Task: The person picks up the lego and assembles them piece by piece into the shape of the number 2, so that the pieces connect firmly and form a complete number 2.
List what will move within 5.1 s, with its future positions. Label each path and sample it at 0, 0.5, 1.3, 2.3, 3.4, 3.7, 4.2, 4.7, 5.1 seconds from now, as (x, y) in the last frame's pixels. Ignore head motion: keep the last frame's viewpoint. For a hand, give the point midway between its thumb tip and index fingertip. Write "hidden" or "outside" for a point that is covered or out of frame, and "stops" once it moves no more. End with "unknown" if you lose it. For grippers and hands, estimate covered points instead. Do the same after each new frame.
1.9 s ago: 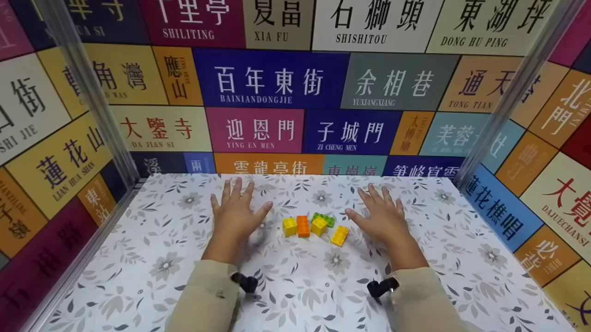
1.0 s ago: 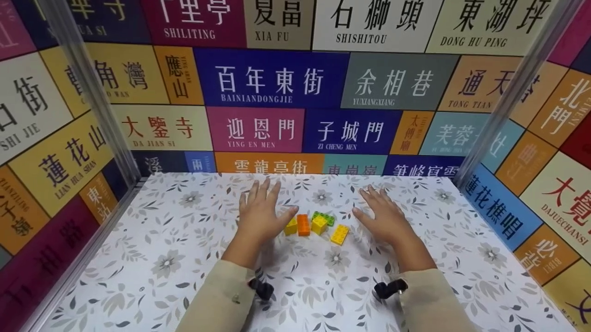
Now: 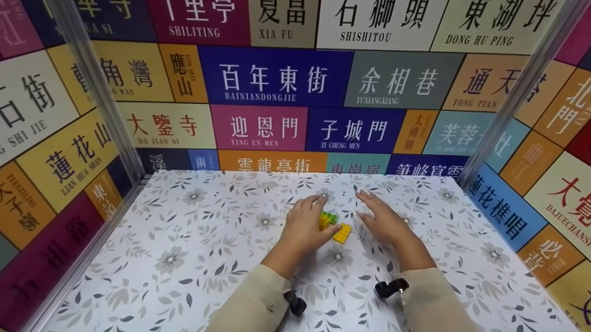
long flat yellow lego brick: (343, 233) (343, 233) (342, 239) (339, 230) (315, 228) (313, 231) (312, 239) (312, 245) (311, 245)
left hand: (339, 207) (347, 226) (341, 236) (338, 227) (315, 225) (312, 228) (311, 237) (308, 242) (307, 242)
right hand: (363, 199) (357, 210) (352, 225) (350, 221) (331, 224) (329, 227) (328, 236) (327, 240) (327, 241)

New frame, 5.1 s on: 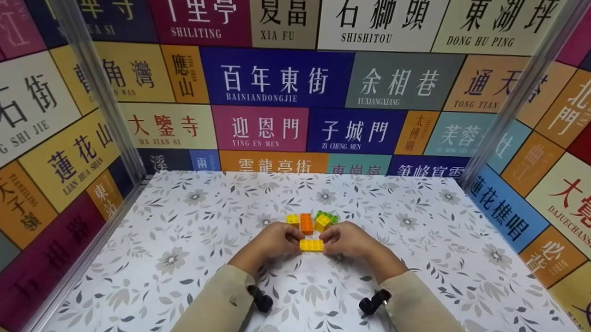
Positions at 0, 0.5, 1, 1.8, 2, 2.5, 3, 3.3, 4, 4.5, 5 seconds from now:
square yellow lego brick: (321, 223) (321, 223) (321, 223) (322, 222) (321, 222) (321, 222) (322, 219) (319, 219) (308, 230) (307, 236) (307, 239)
right hand: (327, 242) (331, 228) (331, 214) (330, 219) (329, 219) (329, 217) (330, 214) (328, 213) (317, 223) (315, 229) (315, 231)

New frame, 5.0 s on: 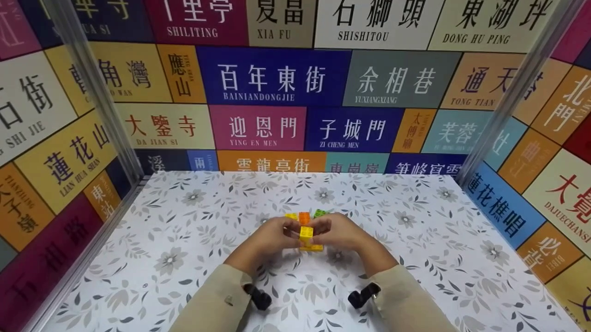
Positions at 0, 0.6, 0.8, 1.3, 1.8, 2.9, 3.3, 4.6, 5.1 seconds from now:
right hand: (313, 230) (313, 231) (312, 231) (312, 230) (312, 231) (313, 233) (314, 228) (310, 215) (312, 216)

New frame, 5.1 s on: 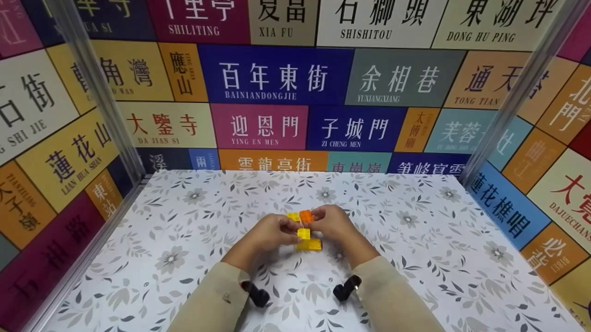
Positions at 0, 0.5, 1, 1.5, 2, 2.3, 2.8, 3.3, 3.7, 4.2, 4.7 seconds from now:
long orange lego brick: (307, 217) (307, 217) (310, 212) (312, 215) (312, 222) (311, 228) stops
right hand: (314, 215) (316, 217) (318, 209) (322, 211) (323, 219) (321, 224) stops

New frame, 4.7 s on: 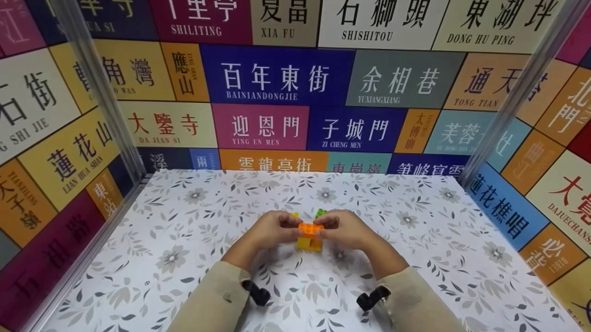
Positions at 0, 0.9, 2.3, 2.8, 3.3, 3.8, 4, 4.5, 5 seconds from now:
square yellow lego brick: (295, 215) (295, 215) (295, 215) (295, 215) (296, 215) (304, 209) (309, 206) (316, 209) (320, 217)
right hand: (321, 224) (321, 224) (309, 207) (304, 211) (304, 210) (312, 202) (317, 198) (324, 201) (328, 207)

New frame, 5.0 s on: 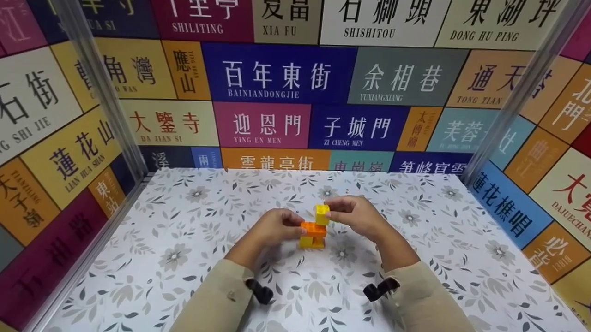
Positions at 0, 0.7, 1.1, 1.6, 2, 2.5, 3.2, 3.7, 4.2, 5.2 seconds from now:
right hand: (330, 205) (328, 210) (328, 210) (328, 212) (328, 212) (329, 213) (340, 202) (343, 206) stops

